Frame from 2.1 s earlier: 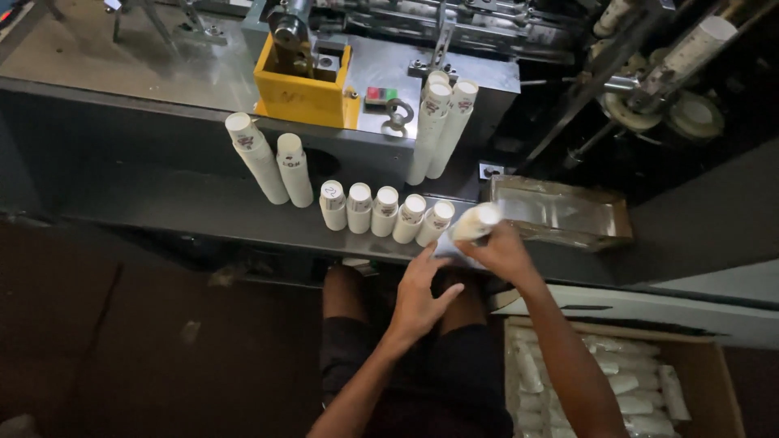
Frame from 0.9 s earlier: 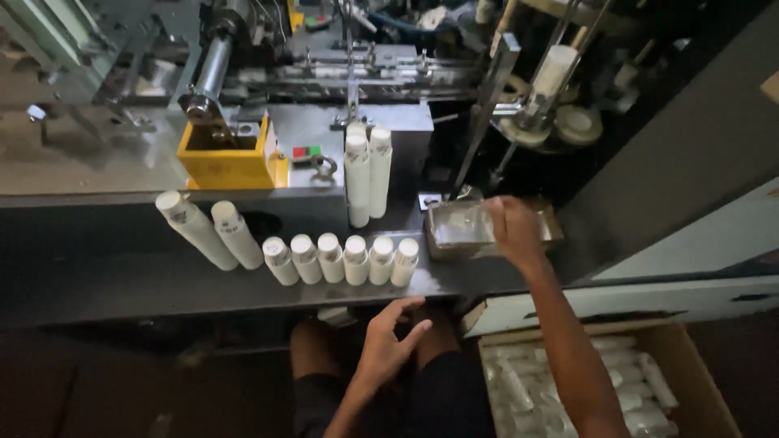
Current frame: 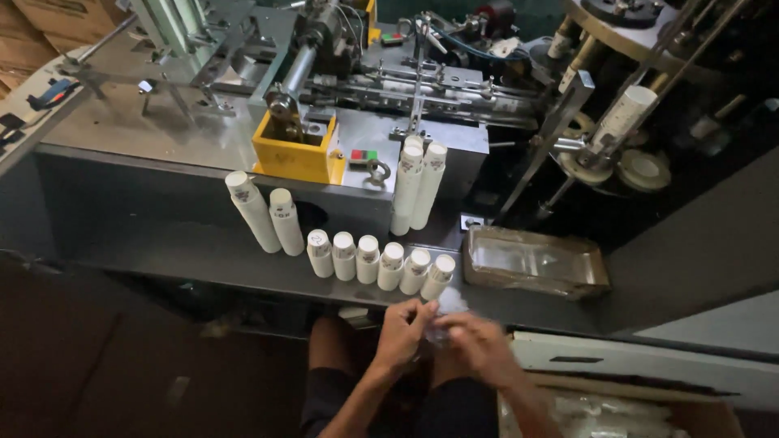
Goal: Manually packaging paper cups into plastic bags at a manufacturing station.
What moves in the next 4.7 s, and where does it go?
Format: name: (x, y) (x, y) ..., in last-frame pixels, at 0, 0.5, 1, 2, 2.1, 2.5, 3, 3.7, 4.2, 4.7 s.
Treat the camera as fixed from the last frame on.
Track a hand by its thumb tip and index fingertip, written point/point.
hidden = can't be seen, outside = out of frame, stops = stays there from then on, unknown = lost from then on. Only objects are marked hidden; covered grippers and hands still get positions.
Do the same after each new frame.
short stack of white paper cups: (438, 276) (438, 276) (445, 297) hidden hidden hidden hidden hidden hidden hidden
short stack of white paper cups: (415, 270) (415, 270) (415, 270) (415, 270) (415, 270) (415, 270) (415, 270) (415, 270) (422, 289) (465, 356)
clear plastic bag: (438, 326) (413, 326) (439, 292) hidden hidden hidden hidden hidden hidden hidden
clear plastic bag: hidden hidden hidden hidden hidden (507, 247) (444, 315) (441, 357) (431, 293) (470, 361)
left hand: (432, 306)/(425, 328) (437, 299)/(440, 298) (424, 304)/(419, 304) (447, 327)/(446, 320) (450, 329)/(450, 323) (452, 324)/(448, 305) (444, 301)/(437, 314) (424, 325)/(416, 339) (407, 293)/(400, 293) (432, 310)/(444, 312)
right hand: (458, 330)/(446, 321) (480, 286)/(476, 296) (454, 298)/(450, 296) (501, 346)/(507, 338) (505, 278)/(520, 284) (529, 250)/(517, 249) (464, 309)/(468, 289) (444, 327)/(445, 334) (435, 292)/(430, 284) (429, 298)/(422, 296)

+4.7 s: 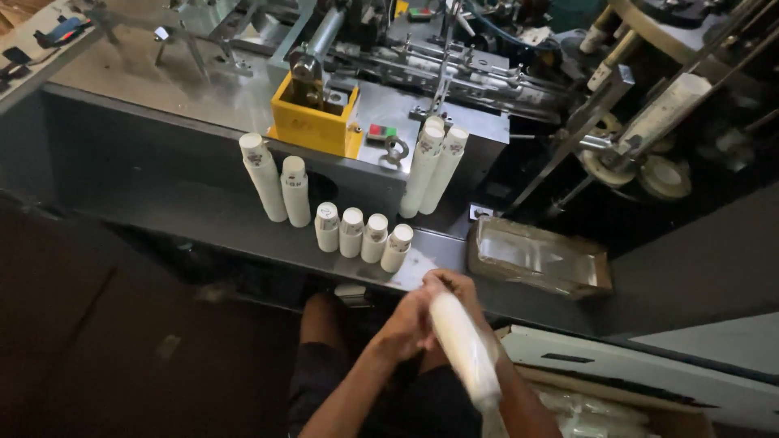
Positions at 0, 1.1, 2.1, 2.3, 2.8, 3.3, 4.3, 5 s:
short stack of white paper cups: (396, 247) (396, 247) (396, 247) (396, 247) (396, 247) (430, 276) hidden hidden
clear plastic bag: hidden (511, 251) (414, 329) (424, 358) (412, 250) (440, 276) hidden hidden
left hand: (434, 297)/(446, 300) (451, 334)/(451, 324) (421, 286)/(410, 306) (427, 314)/(416, 316) (394, 240)/(394, 240) (395, 274)/(400, 277) (448, 326)/(446, 315) (441, 275)/(433, 282)
right hand: (432, 284)/(424, 282) (529, 243)/(525, 247) (442, 314)/(430, 305) (425, 343)/(424, 349) (424, 226)/(415, 228) (432, 279)/(429, 274) (527, 260)/(524, 253) (483, 288)/(488, 272)

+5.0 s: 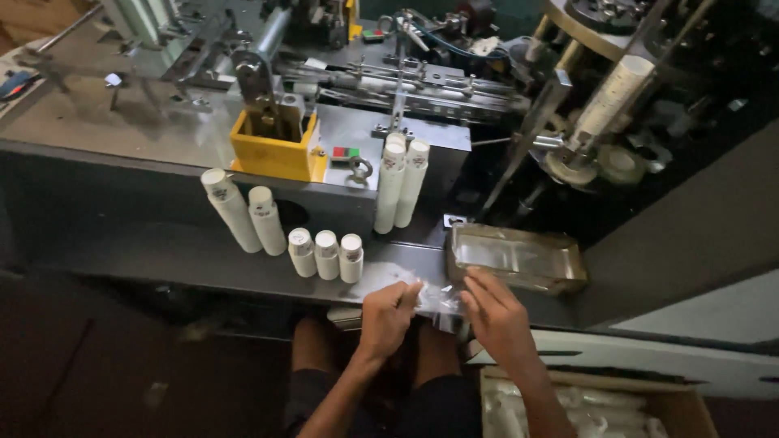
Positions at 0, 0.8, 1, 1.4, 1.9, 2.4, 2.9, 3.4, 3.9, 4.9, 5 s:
short stack of white paper cups: (352, 258) (352, 258) (352, 258) (352, 258) (352, 258) (352, 258) (352, 258) (391, 282) (437, 337) hidden hidden
clear plastic bag: (438, 302) (395, 335) (412, 333) (402, 339) (417, 322) (390, 329) (364, 279) (407, 277) (448, 347) hidden hidden
clear plastic bag: hidden hidden hidden hidden hidden hidden hidden hidden hidden (447, 276) (440, 292)
left hand: (422, 289)/(416, 297) (393, 295)/(381, 308) (409, 316)/(401, 330) (387, 302)/(385, 326) (362, 308)/(366, 318) (375, 310)/(381, 322) (343, 263)/(340, 263) (356, 283)/(367, 285) (420, 325)/(415, 320) (434, 290)/(428, 276) (429, 285)/(423, 287)
right hand: (463, 297)/(465, 280) (406, 375)/(404, 368) (413, 339)/(415, 311) (418, 325)/(403, 315) (438, 277)/(436, 289) (399, 285)/(400, 301) (370, 242)/(366, 245) (392, 281)/(388, 281) (427, 344)/(427, 320) (479, 286)/(470, 275) (460, 295)/(457, 279)

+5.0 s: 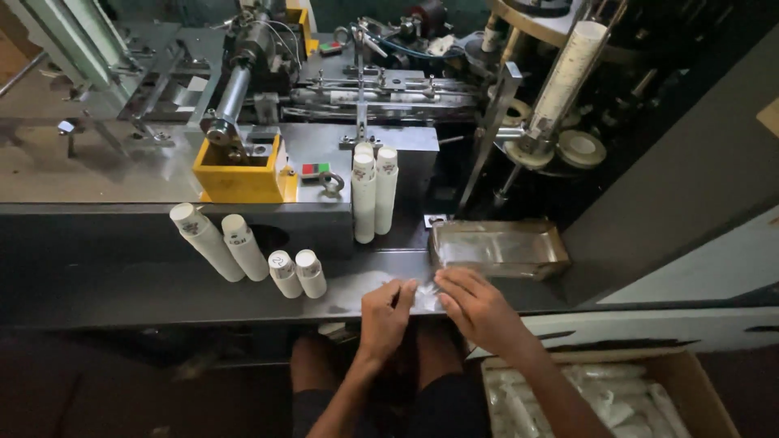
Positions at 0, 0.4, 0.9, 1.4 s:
short stack of white paper cups: (310, 274) (310, 274) (310, 274) (333, 283)
clear plastic bag: (427, 294) (407, 331) (410, 371) (338, 282)
left hand: (416, 288)/(411, 292) (376, 305)/(378, 327) (382, 337)/(379, 349) (316, 279)/(316, 279)
right hand: (446, 296)/(441, 280) (439, 303)/(434, 295) (402, 339)/(404, 345) (342, 259)/(339, 257)

